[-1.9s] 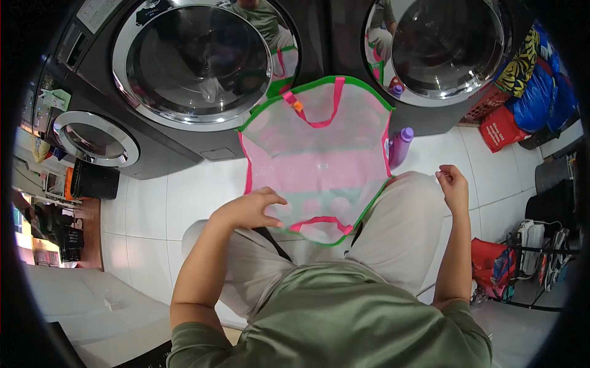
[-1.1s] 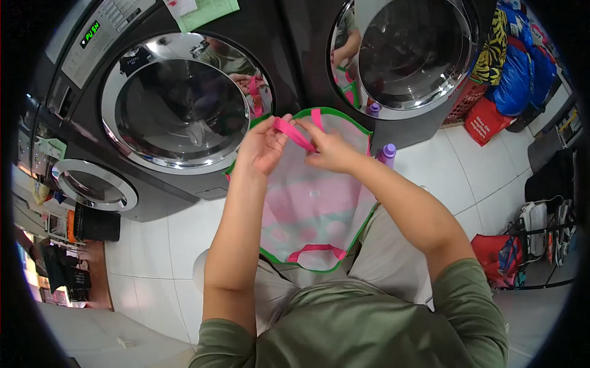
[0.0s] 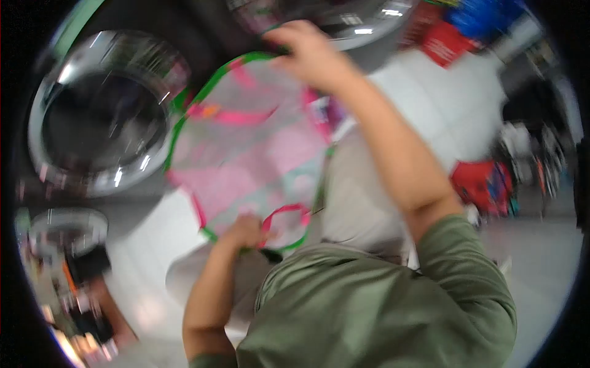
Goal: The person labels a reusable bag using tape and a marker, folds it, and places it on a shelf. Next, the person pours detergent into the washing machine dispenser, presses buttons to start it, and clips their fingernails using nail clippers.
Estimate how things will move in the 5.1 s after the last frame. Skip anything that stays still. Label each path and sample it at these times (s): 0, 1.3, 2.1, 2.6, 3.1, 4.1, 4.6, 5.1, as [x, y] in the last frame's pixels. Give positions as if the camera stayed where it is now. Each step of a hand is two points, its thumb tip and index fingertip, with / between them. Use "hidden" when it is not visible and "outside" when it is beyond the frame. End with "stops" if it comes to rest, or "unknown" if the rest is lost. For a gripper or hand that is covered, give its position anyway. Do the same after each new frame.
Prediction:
pink and green reusable bag: [251, 152] [271, 145] [245, 158] stops
roll of masking tape: hidden [449, 236] [321, 190] [216, 214] [240, 236] [225, 199] [221, 208] [196, 243]
strip of masking tape: hidden hidden hidden hidden hidden [219, 209] [224, 181] [229, 201]
left hand: [278, 235]/[257, 234] [237, 181]/[233, 172] [332, 227]/[318, 192] [223, 242]/[216, 227] [241, 247]/[248, 231] [235, 208]/[207, 185] [234, 210]/[221, 199] [214, 241]/[213, 242]
right hand: [275, 58]/[269, 37] [443, 239]/[444, 238] [366, 238]/[353, 229] [245, 192]/[238, 186] [255, 231]/[229, 235] [208, 210]/[203, 211] [224, 156]/[228, 153] [222, 219]/[202, 203]

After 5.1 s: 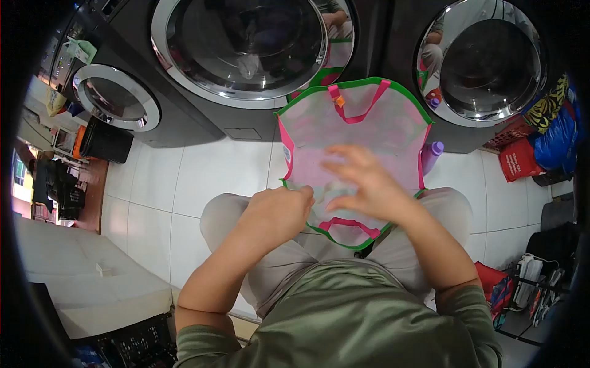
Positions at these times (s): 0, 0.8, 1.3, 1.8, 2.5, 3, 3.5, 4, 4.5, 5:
pink and green reusable bag: [355, 152] [355, 152] [355, 152] [353, 165] [353, 173] [351, 162] [350, 160] [355, 157] [373, 167] [385, 145]
roll of masking tape: [281, 194] [211, 216] [216, 226] stops
strip of masking tape: [366, 177] [365, 209] [387, 204] [406, 220] [402, 229] [337, 209] [332, 210] [339, 204] [387, 154] [419, 211]
left hand: [309, 203]/[302, 203] [240, 228]/[233, 192] [325, 209]/[315, 197] [342, 228]/[328, 236] [338, 203]/[341, 204] [332, 212]/[332, 200] [332, 216]/[331, 201] [332, 210]/[324, 194] [392, 152]/[374, 127] [398, 233]/[417, 226]
right hand: [336, 188]/[333, 164] [361, 191]/[360, 187] [401, 187]/[396, 178] [423, 209]/[418, 201] [420, 215]/[419, 202] [346, 213]/[351, 197] [339, 214]/[351, 195] [358, 210]/[372, 187] [369, 145]/[354, 125] [450, 266]/[446, 256]

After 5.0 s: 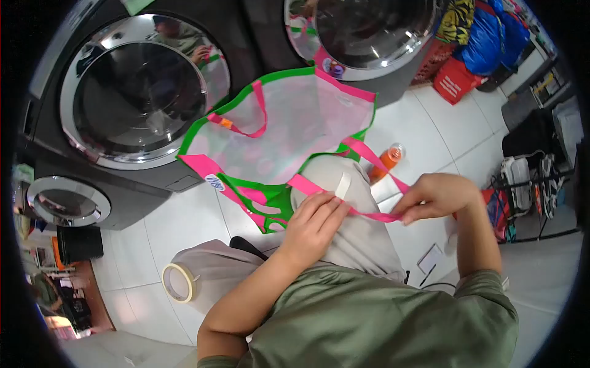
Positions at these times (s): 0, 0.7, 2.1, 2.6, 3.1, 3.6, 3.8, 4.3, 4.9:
pink and green reusable bag: [277, 143] [279, 154] [275, 156] [271, 156] [269, 156] stops
strip of masking tape: [342, 187] [344, 181] [341, 190] [337, 200] [339, 192] stops
left hand: [333, 218]/[345, 204] [346, 238]/[353, 208] [344, 236]/[351, 212] [326, 217]/[338, 200] [330, 218]/[329, 212] [335, 213]/[330, 207] [334, 212]/[329, 208] [336, 219]/[325, 212] [332, 206]/[328, 191]
right hand: [404, 225]/[398, 216] [356, 174]/[354, 177] [364, 200]/[349, 187] [361, 198]/[355, 180] [347, 226]/[350, 212] [346, 206]/[348, 201] [344, 210]/[347, 205] [347, 207]/[349, 204] [347, 197]/[351, 196]

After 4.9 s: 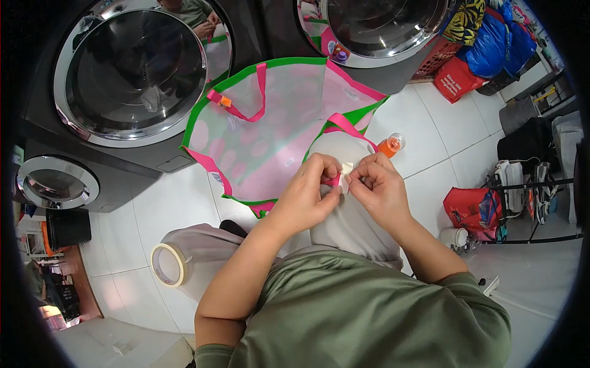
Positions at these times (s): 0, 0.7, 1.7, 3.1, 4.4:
pink and green reusable bag: [272, 131] [273, 130] [306, 125] [364, 129] [307, 142]
strip of masking tape: [345, 177] [346, 173] [349, 168] [349, 170] [356, 169]
black marker: hidden hidden hidden [456, 274] [472, 169]
left hand: [336, 189]/[333, 173] [344, 201]/[347, 179] [335, 163]/[332, 172] [349, 169]/[342, 160] [344, 174]/[349, 167]
right hand: [352, 180]/[356, 180] [372, 197]/[377, 184] [358, 163]/[358, 151] [390, 178]/[386, 164] [422, 165]/[414, 156]

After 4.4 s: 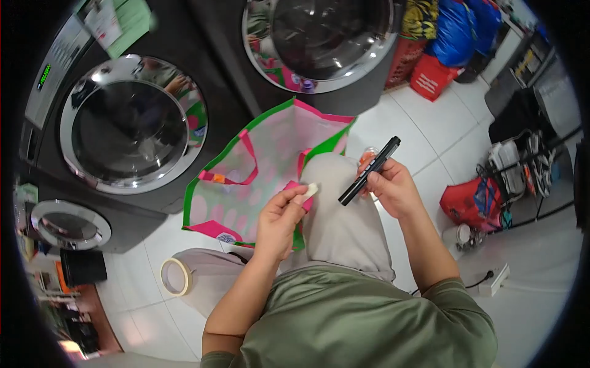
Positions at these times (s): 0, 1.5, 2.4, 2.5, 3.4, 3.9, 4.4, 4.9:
pink and green reusable bag: [263, 175] [251, 174] stops
black marker: [370, 170] [329, 186] [324, 193] [322, 192] [328, 190] [328, 192] stops
black marker cap: [348, 196] [298, 192] stops
left hand: [299, 196]/[304, 189] [293, 183]/[308, 188] [290, 184]/[306, 188] stops
right hand: [369, 174]/[362, 167] [329, 200]/[332, 188] [319, 203]/[323, 197] [317, 202]/[323, 195] [325, 198]/[331, 194] stops

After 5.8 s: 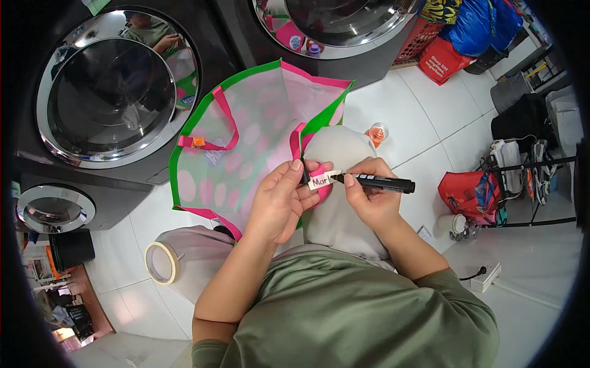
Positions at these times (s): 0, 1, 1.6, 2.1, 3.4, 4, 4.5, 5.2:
pink and green reusable bag: [253, 147] [253, 147] [254, 146] [254, 147] [257, 141] [247, 150] [229, 180] [254, 141]
roll of masking tape: [161, 262] [161, 262] [161, 262] [161, 262] [161, 262] [161, 262] [161, 262] [177, 157]
strip of masking tape: [323, 180] [323, 180] [323, 180] [323, 179] [309, 176] [292, 198] [245, 161] hidden
black marker: [374, 182] [371, 183] [371, 183] [376, 185] [359, 135] [269, 141] [219, 111] [204, 238]
black marker cap: [304, 171] [303, 170] [303, 170] [302, 170] [292, 164] [272, 187] [218, 148] hidden
left hand: [296, 161]/[315, 165] [295, 160]/[314, 165] [295, 160]/[314, 165] [293, 160]/[313, 165] [294, 171]/[299, 163] [267, 185]/[288, 173] [224, 154]/[221, 135] [244, 210]/[230, 188]
right hand: [345, 178]/[352, 176] [340, 180]/[349, 178] [343, 180]/[349, 177] [348, 180]/[354, 178] [337, 137]/[336, 145] [257, 163]/[269, 168] [199, 131]/[214, 126] [221, 226]/[199, 214]

